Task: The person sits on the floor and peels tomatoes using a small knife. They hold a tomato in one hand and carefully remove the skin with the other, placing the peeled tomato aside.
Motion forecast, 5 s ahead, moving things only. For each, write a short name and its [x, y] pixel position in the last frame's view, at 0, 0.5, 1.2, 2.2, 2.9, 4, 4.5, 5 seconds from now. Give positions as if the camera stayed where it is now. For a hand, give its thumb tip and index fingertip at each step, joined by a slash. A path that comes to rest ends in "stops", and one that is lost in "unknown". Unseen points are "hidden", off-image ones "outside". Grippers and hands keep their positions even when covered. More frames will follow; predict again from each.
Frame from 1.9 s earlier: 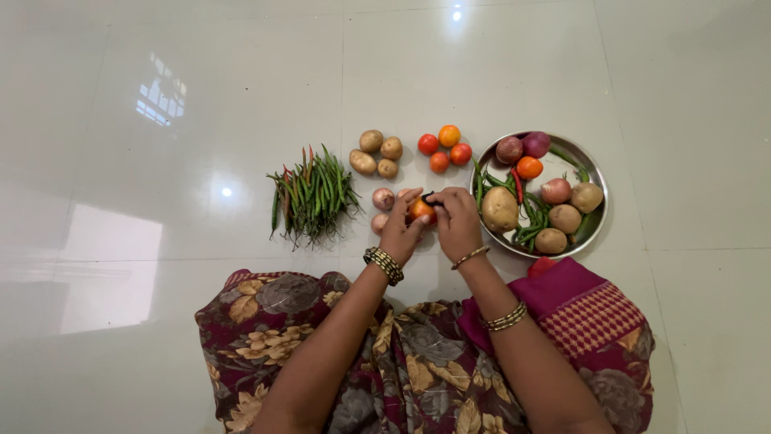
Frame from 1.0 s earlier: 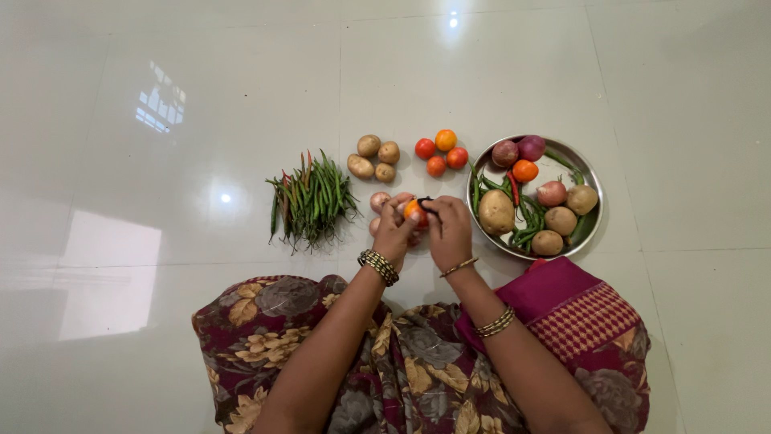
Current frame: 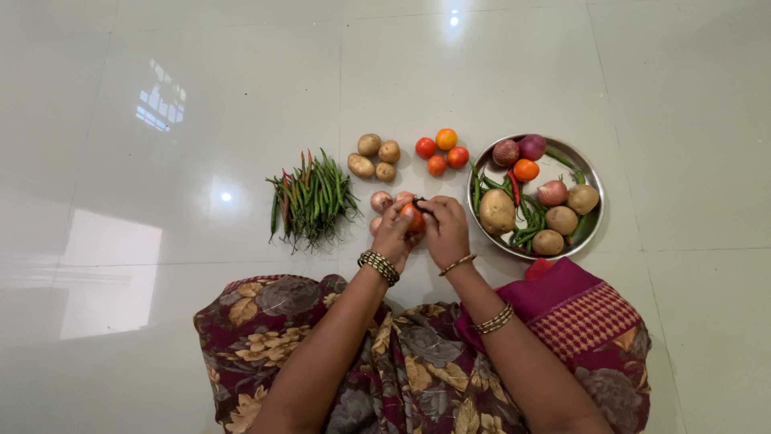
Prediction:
orange-red tomato: [411, 217] [405, 206] [410, 211] [404, 208] [426, 223] [413, 217] [422, 220] [409, 210]
small black cloth: [419, 204] [410, 215] [422, 206] [416, 212] [442, 210] [425, 211] [439, 213] [420, 209]
left hand: [408, 209]/[408, 200] [394, 202]/[397, 201] [400, 205]/[403, 199] [402, 203]/[407, 197] [425, 219]/[420, 201] [413, 212]/[414, 200] [418, 215]/[417, 204] [409, 211]/[407, 200]
right hand: [426, 216]/[422, 205] [417, 229]/[407, 220] [429, 218]/[424, 207] [420, 222]/[417, 210] [440, 209]/[438, 202] [427, 218]/[425, 208] [439, 207]/[434, 204] [425, 220]/[422, 210]

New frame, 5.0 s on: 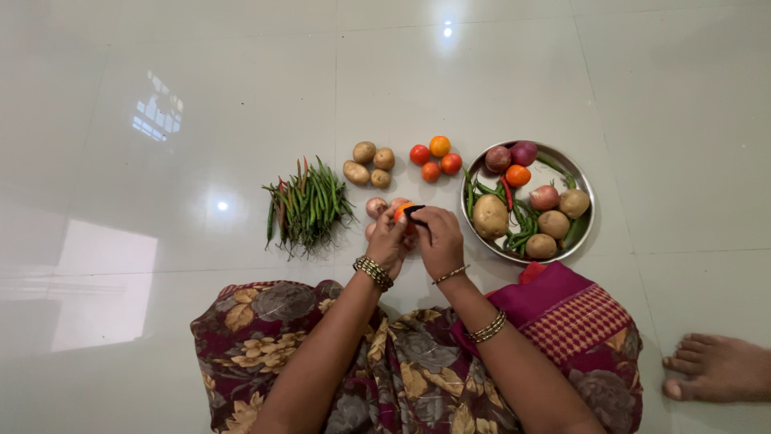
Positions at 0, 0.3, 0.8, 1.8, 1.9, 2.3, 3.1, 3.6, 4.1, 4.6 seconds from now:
orange-red tomato: [405, 215] [405, 213] [417, 223] [402, 217] [408, 223] [418, 230] [406, 229] [418, 229] [401, 216] [409, 227]
small black cloth: [414, 213] [410, 216] [434, 217] [413, 213] [415, 215] [430, 217] [401, 231] [428, 218] [414, 216] [413, 216]
left hand: [404, 216]/[403, 205] [402, 216]/[401, 200] [413, 222]/[412, 206] [403, 217]/[404, 203] [409, 220]/[408, 205] [417, 231]/[413, 217] [417, 234]/[410, 208] [424, 241]/[411, 209] [407, 223]/[396, 204] [419, 240]/[408, 210]
right hand: [419, 225]/[416, 215] [416, 229]/[412, 218] [436, 219]/[432, 209] [421, 226]/[412, 217] [425, 224]/[416, 216] [435, 220]/[426, 212] [420, 233]/[409, 220] [435, 220]/[424, 212] [422, 226]/[417, 212] [427, 223]/[418, 213]

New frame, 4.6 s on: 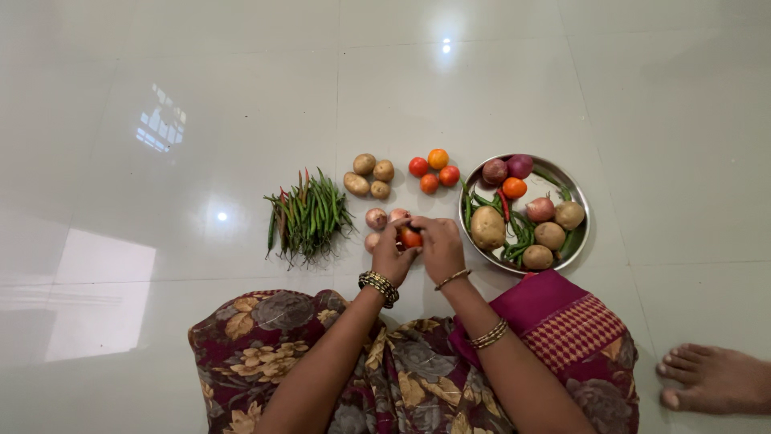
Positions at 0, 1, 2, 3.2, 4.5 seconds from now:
small black cloth: [412, 227] [633, 284] [406, 230] [405, 232] [419, 228]
right hand: [426, 234]/[417, 223] [642, 263]/[650, 246] [417, 243]/[410, 234] [412, 244]/[407, 234] [421, 230]/[421, 224]

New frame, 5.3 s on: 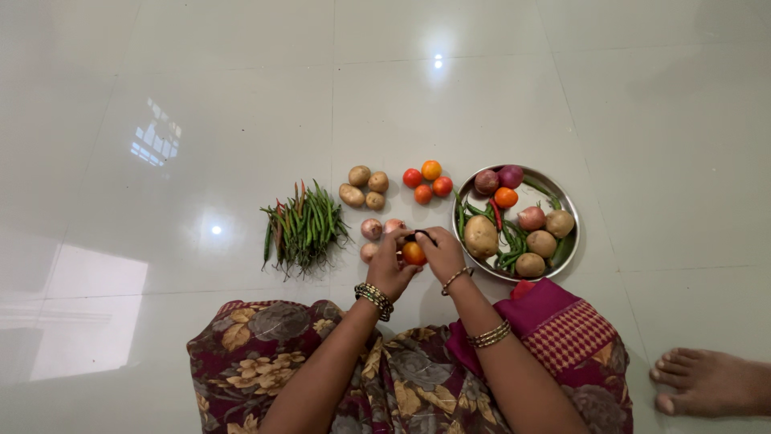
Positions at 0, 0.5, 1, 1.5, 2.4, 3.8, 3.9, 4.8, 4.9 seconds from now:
orange-red tomato: [413, 252] [410, 245] [393, 243] [385, 237] [395, 246] [412, 253] [417, 257] [396, 245] [402, 247]
small black cloth: [418, 236] [421, 234] [407, 240] [455, 229] [436, 241] [411, 238] [417, 239] [401, 233] [405, 231]
left hand: [420, 270]/[407, 234] [415, 258]/[403, 233] [401, 247]/[395, 232] [378, 233]/[379, 226] [387, 235]/[393, 238] [418, 270]/[406, 234] [422, 274]/[413, 235] [406, 253]/[394, 230] [412, 258]/[398, 230]
right hand: [420, 235]/[419, 233] [425, 232]/[416, 235] [410, 246]/[409, 235] [464, 223]/[460, 220] [440, 233]/[438, 232] [419, 238]/[418, 235] [424, 234]/[416, 241] [408, 246]/[402, 236] [413, 243]/[407, 233]

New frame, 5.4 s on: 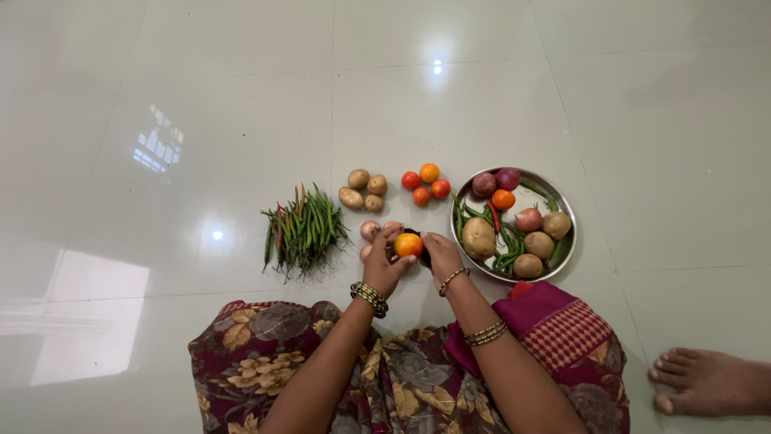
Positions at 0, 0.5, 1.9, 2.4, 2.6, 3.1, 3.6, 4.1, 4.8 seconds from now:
orange-red tomato: [408, 246] [398, 243] [393, 244] [392, 248] [392, 249] [413, 253] [398, 245] [390, 234] [407, 247]
small black cloth: [419, 245] [405, 230] [403, 235] [392, 238] [395, 237] [421, 242] [402, 232] [396, 238] [418, 241]
left hand: [415, 259]/[399, 225] [407, 252]/[395, 229] [398, 245]/[395, 232] [383, 238]/[381, 237] [388, 241]/[385, 236] [414, 262]/[406, 239] [402, 246]/[398, 231] [381, 235]/[385, 229] [405, 253]/[401, 231]
right hand: [424, 234]/[415, 237] [411, 241]/[409, 228] [408, 247]/[407, 235] [394, 256]/[391, 245] [399, 251]/[394, 241] [428, 236]/[417, 239] [408, 243]/[407, 234] [397, 256]/[391, 243] [426, 235]/[417, 235]

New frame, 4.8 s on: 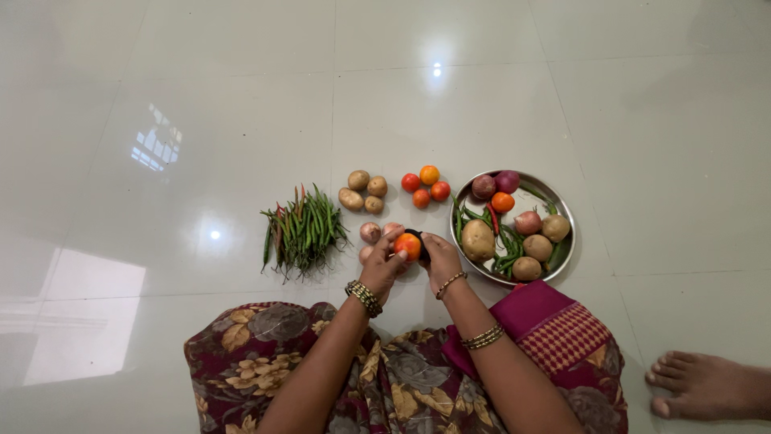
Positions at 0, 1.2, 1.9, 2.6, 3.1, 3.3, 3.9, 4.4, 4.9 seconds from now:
orange-red tomato: [407, 247] [409, 253] [397, 247] [400, 248] [398, 239] [393, 236] [396, 247] [412, 248] [397, 245]
small black cloth: [418, 241] [413, 240] [409, 240] [410, 237] [413, 247] [406, 249] [400, 237] [421, 241] [401, 235]
left hand: [405, 253]/[402, 231] [411, 269]/[403, 235] [401, 252]/[391, 237] [402, 249]/[397, 234] [392, 239]/[391, 229] [387, 235]/[384, 228] [403, 256]/[390, 233] [414, 265]/[400, 237] [404, 252]/[396, 234]
right hand: [426, 235]/[417, 236] [419, 239]/[410, 239] [411, 244]/[411, 236] [413, 241]/[412, 235] [417, 239]/[411, 235] [410, 246]/[413, 238] [406, 250]/[402, 239] [430, 234]/[421, 235] [408, 248]/[408, 235]

